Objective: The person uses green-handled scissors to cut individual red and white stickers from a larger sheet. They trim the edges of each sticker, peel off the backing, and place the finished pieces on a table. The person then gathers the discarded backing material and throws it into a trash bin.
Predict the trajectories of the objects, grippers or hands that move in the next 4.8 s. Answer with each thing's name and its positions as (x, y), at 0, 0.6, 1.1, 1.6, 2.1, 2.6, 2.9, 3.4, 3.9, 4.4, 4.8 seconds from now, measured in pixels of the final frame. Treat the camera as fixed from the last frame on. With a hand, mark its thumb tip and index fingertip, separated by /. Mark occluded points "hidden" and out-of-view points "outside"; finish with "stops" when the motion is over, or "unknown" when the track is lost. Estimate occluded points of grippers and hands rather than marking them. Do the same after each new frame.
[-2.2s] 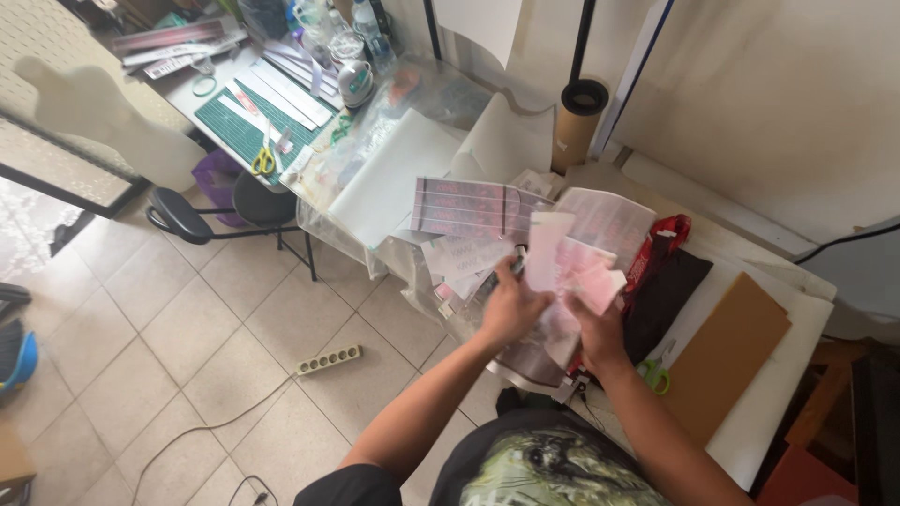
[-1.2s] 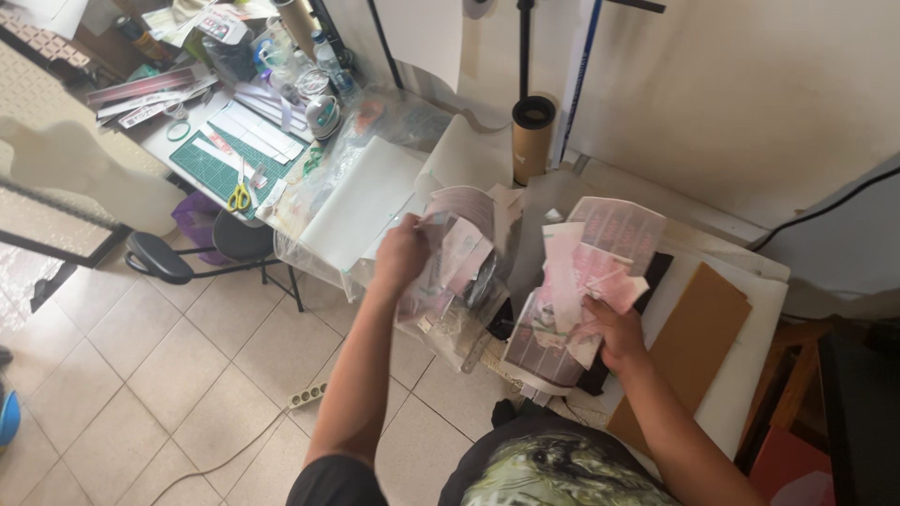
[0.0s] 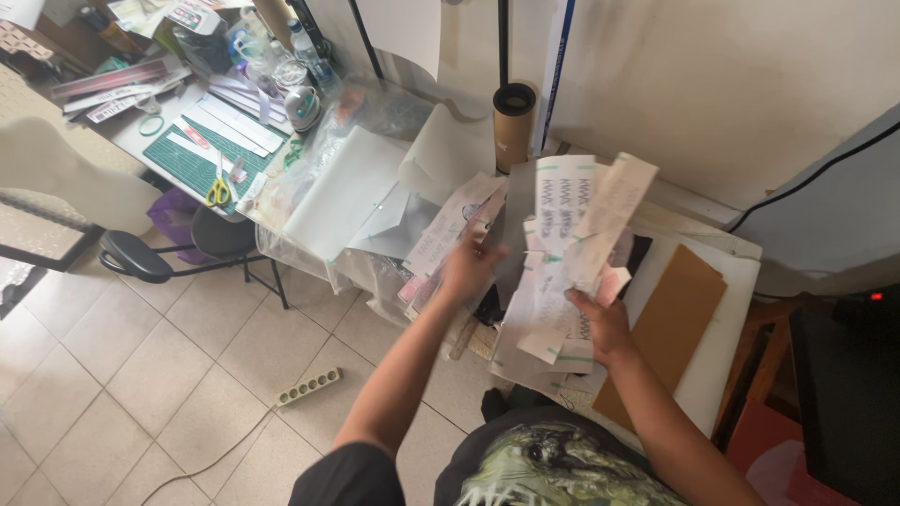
bundle of pink and white paper scraps: (570, 264) (571, 274) (544, 276) (547, 281) (555, 287) (561, 295) (561, 301) (549, 263) (563, 272) (565, 302) (577, 316)
left hand: (508, 250)/(486, 235) (454, 239)/(445, 227) (525, 285)/(510, 248) (544, 296)/(528, 260) (551, 300)/(526, 249) (465, 257)/(463, 257) (441, 233)/(442, 228) (558, 287)/(561, 281) (564, 290)/(562, 273) (475, 245)/(475, 235) (493, 248)/(495, 239)
right hand: (570, 294)/(579, 264) (575, 295)/(580, 270) (539, 279)/(536, 265) (546, 284)/(536, 272) (571, 285)/(566, 279) (583, 282)/(581, 270) (582, 281)/(580, 271) (558, 273)/(553, 267) (577, 279)/(570, 271) (600, 283)/(597, 274) (611, 301)/(611, 289)

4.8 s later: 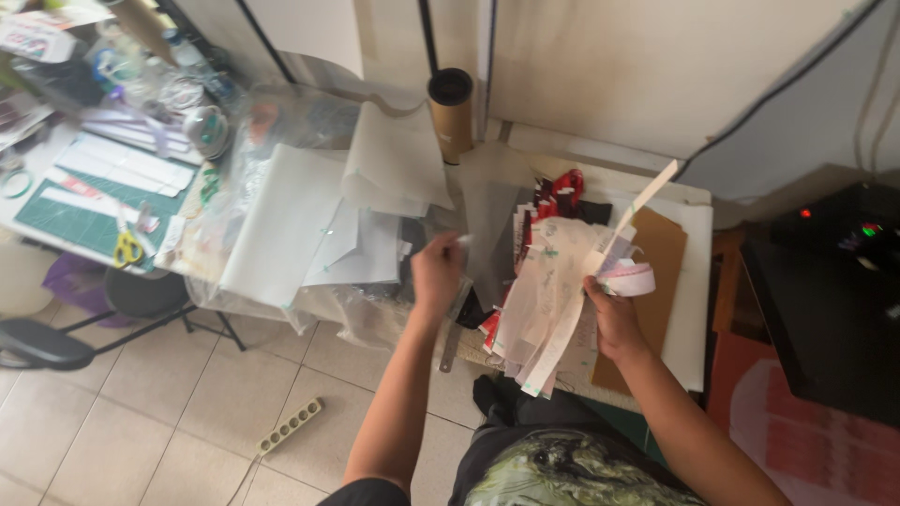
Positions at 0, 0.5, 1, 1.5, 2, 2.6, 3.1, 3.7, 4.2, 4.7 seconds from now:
bundle of pink and white paper scraps: (555, 295) (583, 264) (629, 319) (641, 341) (639, 357) (622, 349) (666, 382) (689, 395) (658, 348) (629, 345)
left hand: (459, 245)/(458, 235) (583, 289)/(584, 279) (630, 300)/(639, 291) (646, 314)/(654, 304) (636, 325)/(648, 314) (569, 339)/(589, 342) (640, 375)/(621, 317) (659, 393)/(647, 345) (631, 356)/(617, 313) (656, 358)/(646, 318)
right hand: (586, 274)/(582, 261) (598, 284)/(593, 273) (647, 300)/(642, 287) (654, 313)/(650, 299) (646, 320)/(641, 305) (666, 326)/(644, 303) (636, 345)/(612, 343) (689, 341)/(654, 336) (700, 319)/(663, 316) (655, 347)/(635, 321)

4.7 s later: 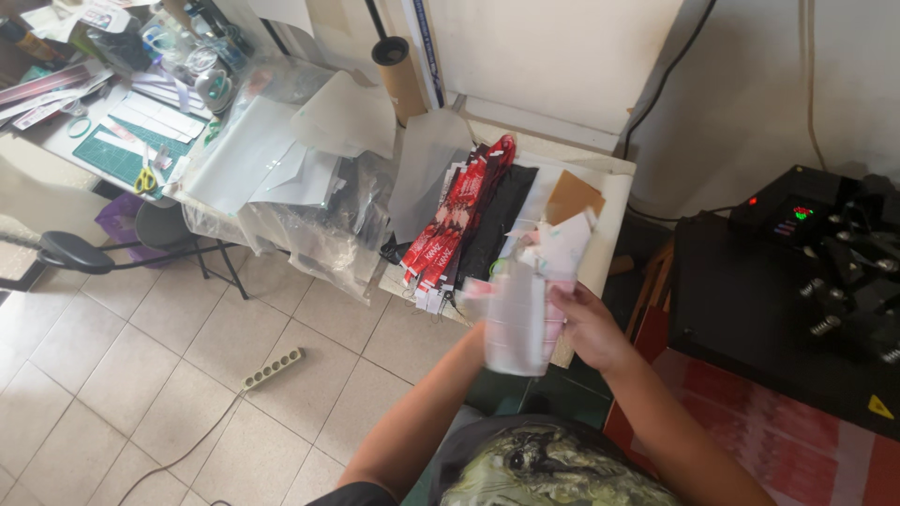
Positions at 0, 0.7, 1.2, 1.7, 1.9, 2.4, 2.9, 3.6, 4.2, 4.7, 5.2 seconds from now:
bundle of pink and white paper scraps: (532, 295) (445, 263) (288, 331) (153, 378) (71, 393) (11, 392) (29, 318) (143, 246) (143, 248) (164, 241) (149, 232)
purple plastic trash bag: (121, 222) (121, 222) (121, 222) (121, 222) (121, 222) (121, 222) (121, 222) (121, 222) (118, 213) (99, 208) (84, 206)
left hand: (550, 305)/(552, 272) (445, 312)/(430, 285) (268, 371)/(261, 354) (158, 399)/(154, 390) (60, 400)/(57, 388) outside/(6, 389) outside/(13, 319) (94, 244)/(96, 238) (109, 246)/(115, 246) (99, 244)/(100, 245) (90, 241)/(103, 236)
right hand: (553, 298)/(545, 276) (465, 265)/(456, 247) (309, 314)/(300, 298) (159, 360)/(136, 363) (95, 373)/(73, 372) (7, 359)/outside (15, 301)/(24, 306) (127, 237)/(142, 237) (133, 240)/(137, 234) (134, 241)/(141, 241) (121, 241)/(126, 235)

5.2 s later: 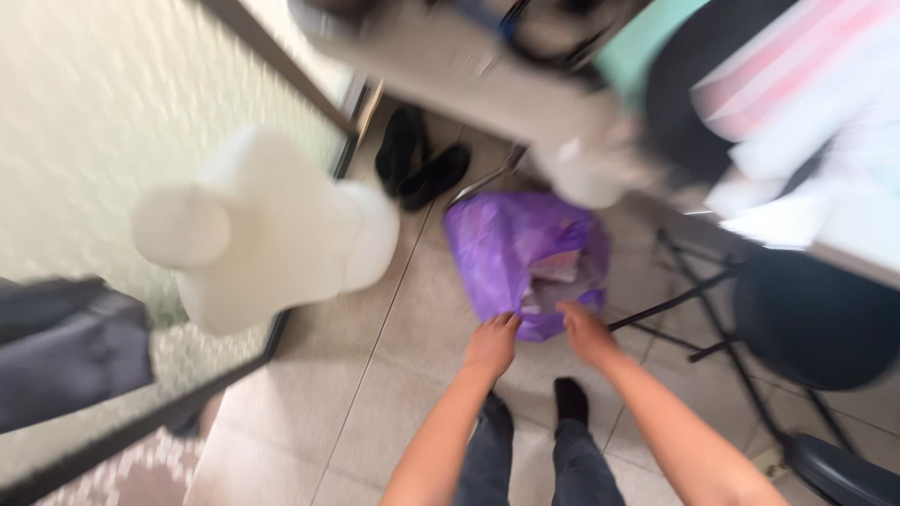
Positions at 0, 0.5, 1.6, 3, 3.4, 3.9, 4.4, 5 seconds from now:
purple plastic trash bag: (523, 260) (533, 279) stops
left hand: (517, 321)/(528, 305) (610, 407)/(606, 382) outside outside outside outside outside outside
right hand: (556, 307)/(545, 290) outside/(739, 491) outside outside outside outside outside outside

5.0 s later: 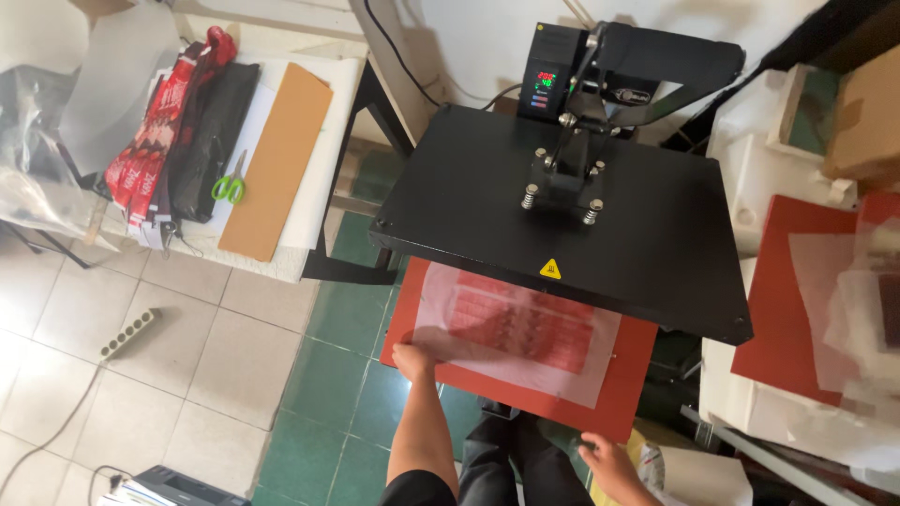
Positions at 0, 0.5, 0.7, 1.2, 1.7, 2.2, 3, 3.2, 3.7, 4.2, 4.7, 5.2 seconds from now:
translucent sheet with bright red print: (517, 329) (518, 323) (519, 323) (542, 356) (310, 341) (224, 223) (238, 163) stops
left hand: (414, 329)/(401, 334) (421, 331)/(408, 326) (428, 326)/(418, 332) (508, 402)/(520, 395) (173, 385)/(189, 359) (79, 263)/(94, 253) (127, 192)/(82, 181) (229, 212)/(228, 206) (445, 369)/(461, 345) (659, 441)/(666, 408) (833, 385)/(851, 344) (851, 375)/(837, 352)
right hand: (560, 429)/(566, 413) (567, 442)/(577, 429) (552, 448)/(565, 434) (470, 452)/(473, 440) (439, 370)/(364, 368) (318, 246)/(321, 237) (400, 342)/(422, 338) (412, 357)/(436, 343) (538, 464)/(561, 451) outside outside (733, 480)/(743, 474)

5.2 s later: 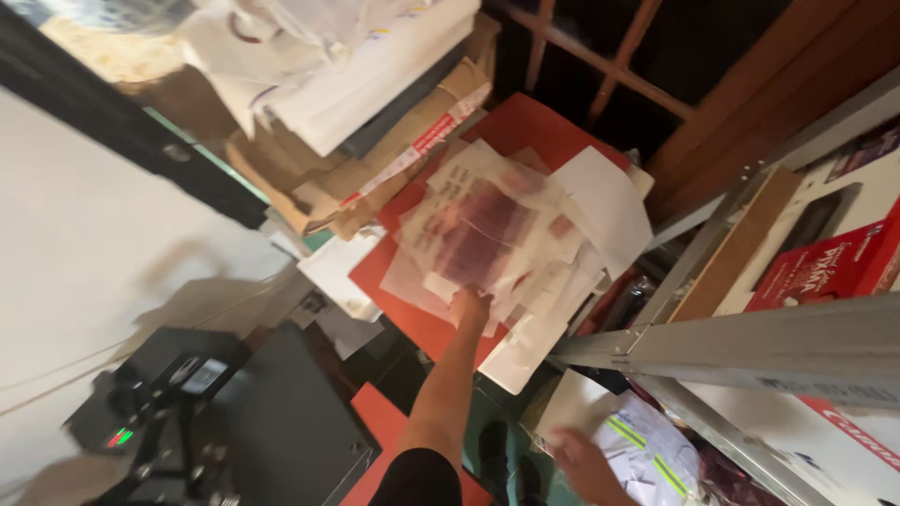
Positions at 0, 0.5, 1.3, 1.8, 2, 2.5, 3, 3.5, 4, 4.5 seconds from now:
translucent sheet with dark maroon print: (478, 236) (469, 317) outside outside outside outside outside outside hidden hidden
left hand: (499, 288)/(485, 281) (401, 401)/(366, 377) outside outside outside outside outside outside (482, 421)/(471, 401) (487, 327)/(481, 308)
right hand: (532, 433)/(539, 412) (490, 349)/(465, 387) outside outside outside outside outside outside (575, 481)/(577, 448) (566, 426)/(567, 400)

